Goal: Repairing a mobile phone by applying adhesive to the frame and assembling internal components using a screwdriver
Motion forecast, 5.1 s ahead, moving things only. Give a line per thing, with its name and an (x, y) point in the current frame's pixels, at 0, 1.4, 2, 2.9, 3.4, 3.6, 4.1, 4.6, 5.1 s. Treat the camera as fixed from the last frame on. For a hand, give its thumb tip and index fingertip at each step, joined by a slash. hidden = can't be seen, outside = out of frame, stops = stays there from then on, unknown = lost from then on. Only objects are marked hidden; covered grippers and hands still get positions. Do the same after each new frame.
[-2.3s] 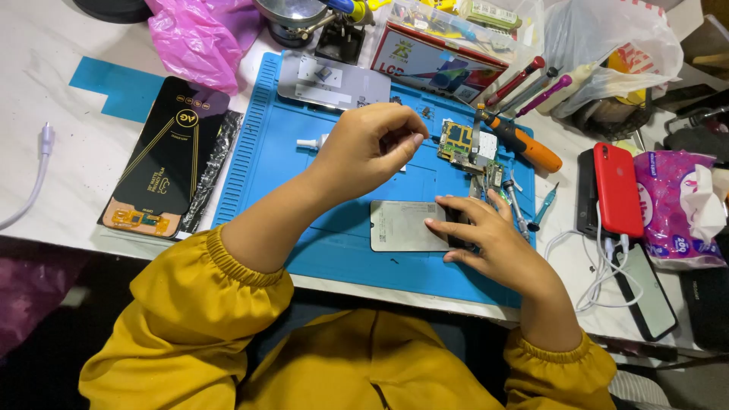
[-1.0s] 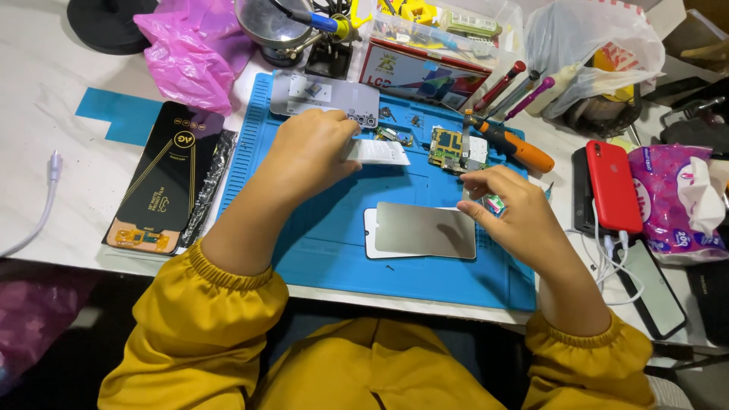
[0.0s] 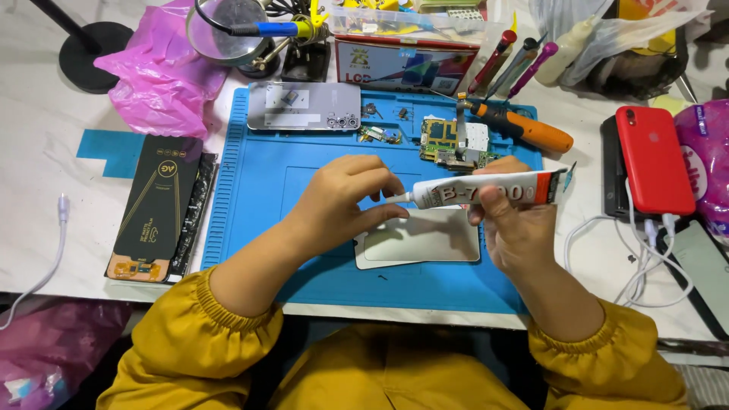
B-7000 glue tube: (484, 190) (466, 211) (436, 225) (430, 228) (432, 228) (430, 228) (428, 232) (427, 236) (432, 234)
left hand: (409, 211)/(397, 192) (365, 194)/(359, 193) (369, 213)/(360, 209) stops
right hand: (485, 187)/(480, 182) (425, 213)/(423, 194) (395, 232)/(394, 219) (388, 240)/(384, 224) (395, 229)/(391, 216) (390, 236)/(386, 223) (391, 240)/(386, 227) (391, 247)/(385, 236) (398, 245)/(392, 236)

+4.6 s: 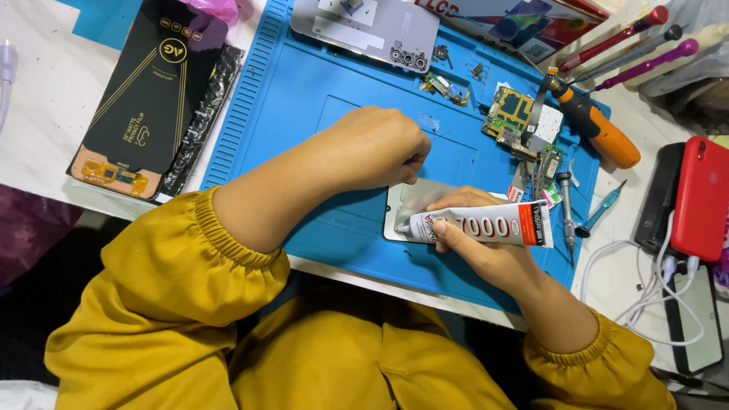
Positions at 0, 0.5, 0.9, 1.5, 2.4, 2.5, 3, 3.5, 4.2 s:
B-7000 glue tube: (480, 224) (486, 224) (504, 222) (529, 228) (574, 236) (576, 237) (580, 237) (586, 227) (599, 210)
left hand: (411, 176)/(400, 174) (408, 177)/(399, 175) (406, 178)/(398, 175) (404, 178)/(398, 174) (397, 177)/(391, 175) stops
right hand: (434, 226)/(429, 210) (442, 225)/(436, 212) (455, 223)/(447, 216) (483, 227)/(472, 222) (526, 235)/(517, 238) (528, 234)/(519, 240) (533, 235)/(527, 237) (541, 223)/(530, 223) (549, 202)/(546, 197)

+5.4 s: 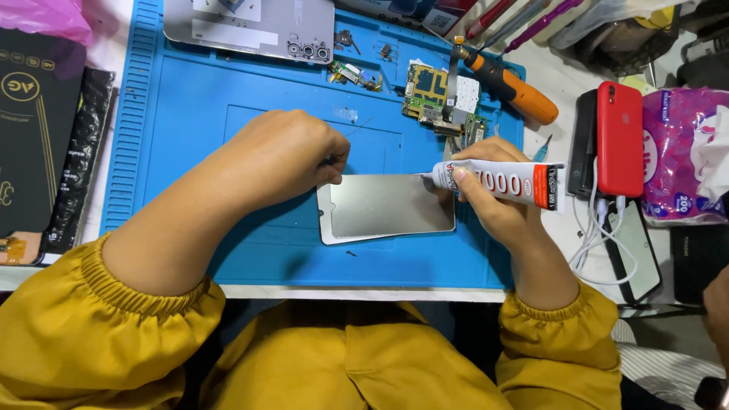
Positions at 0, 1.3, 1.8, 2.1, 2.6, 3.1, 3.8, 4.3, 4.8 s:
B-7000 glue tube: (497, 181) (491, 180) (458, 186) (441, 188) (416, 191) (428, 191) (548, 193) (446, 175) (426, 186)
right hand: (458, 166)/(455, 156) (452, 165)/(447, 153) (423, 168)/(419, 157) (407, 173)/(402, 163) (377, 178)/(373, 167) (390, 177)/(386, 168) (500, 166)/(500, 155) (398, 170)/(398, 156) (380, 175)/(382, 162)

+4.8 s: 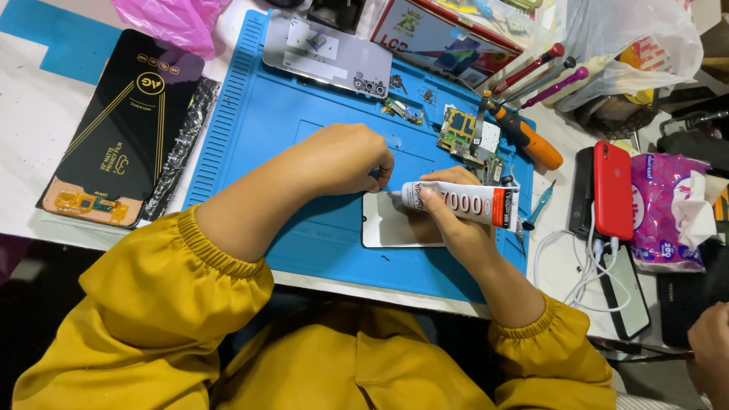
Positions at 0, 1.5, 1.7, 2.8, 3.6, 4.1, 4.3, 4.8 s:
B-7000 glue tube: (460, 202) (444, 209) (441, 211) (446, 214) (445, 221) (446, 226) (468, 216) (557, 178)
left hand: (376, 190)/(374, 189) (374, 192)/(375, 194) (377, 192)/(375, 192) (375, 197)/(375, 193) (374, 196)/(375, 193) (375, 195)/(376, 192) (374, 192)/(376, 191) (399, 147)/(415, 137)
right hand: (422, 189)/(423, 178) (408, 196)/(406, 189) (408, 199)/(404, 192) (407, 206)/(401, 201) (406, 216)/(400, 211) (404, 230)/(398, 225) (423, 221)/(420, 216) (542, 164)/(533, 144)

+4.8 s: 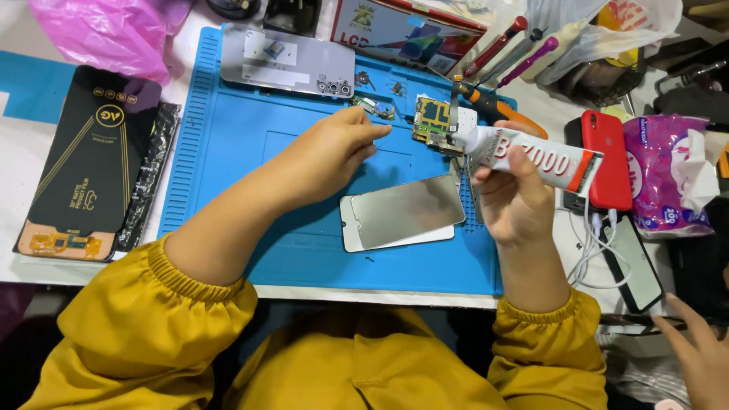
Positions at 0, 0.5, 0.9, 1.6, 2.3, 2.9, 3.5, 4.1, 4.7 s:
B-7000 glue tube: (533, 158) (501, 168) (495, 172) (496, 173) (473, 209) (490, 193) (449, 196) (352, 132) (342, 127)
small white glue cap: hidden (399, 169) (401, 176) (399, 176) (397, 196) (408, 176) hidden hidden hidden
thin reflective grey screen sheet: (408, 212) (408, 212) (408, 212) (408, 212) (408, 212) (408, 212) (408, 212) (402, 215) (432, 176)
left hand: (368, 147)/(384, 134) (409, 188)/(404, 157) (412, 191)/(407, 163) (410, 189)/(405, 164) (400, 210)/(405, 186) (408, 191)/(408, 170) (421, 231)/(442, 158) (339, 124)/(335, 129) (350, 106)/(382, 80)
right hand: (516, 146)/(506, 127) (485, 162)/(475, 144) (479, 170)/(468, 154) (478, 171)/(466, 154) (439, 197)/(432, 181) (456, 186)/(449, 167) (428, 217)/(437, 157) (432, 245)/(418, 169) (443, 221)/(489, 152)

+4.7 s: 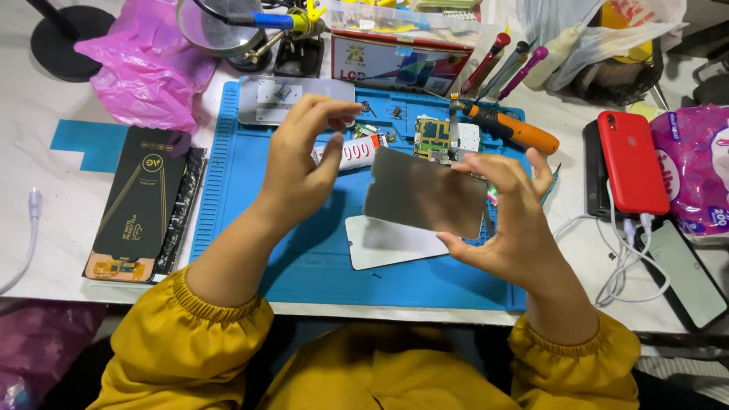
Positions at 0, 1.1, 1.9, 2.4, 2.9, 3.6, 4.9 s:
thin reflective grey screen sheet: (426, 194) (395, 261) (443, 263) (427, 268) (410, 266) (397, 273) (391, 264)
opened phone frame with yellow tape: hidden hidden (194, 218) (243, 209) (289, 212) (305, 227) (329, 280)
left hand: (336, 138)/(360, 112) (380, 199)/(397, 186) (216, 260)/(174, 162) (260, 245)/(240, 163) (294, 251)/(285, 183) (316, 267)/(302, 196) (339, 326)/(335, 252)
right hand: (438, 236)/(470, 167) (416, 261)/(431, 195) (458, 245)/(465, 191) (448, 257)/(433, 211) (432, 258)/(418, 214) (423, 264)/(403, 223) (451, 252)/(434, 212)

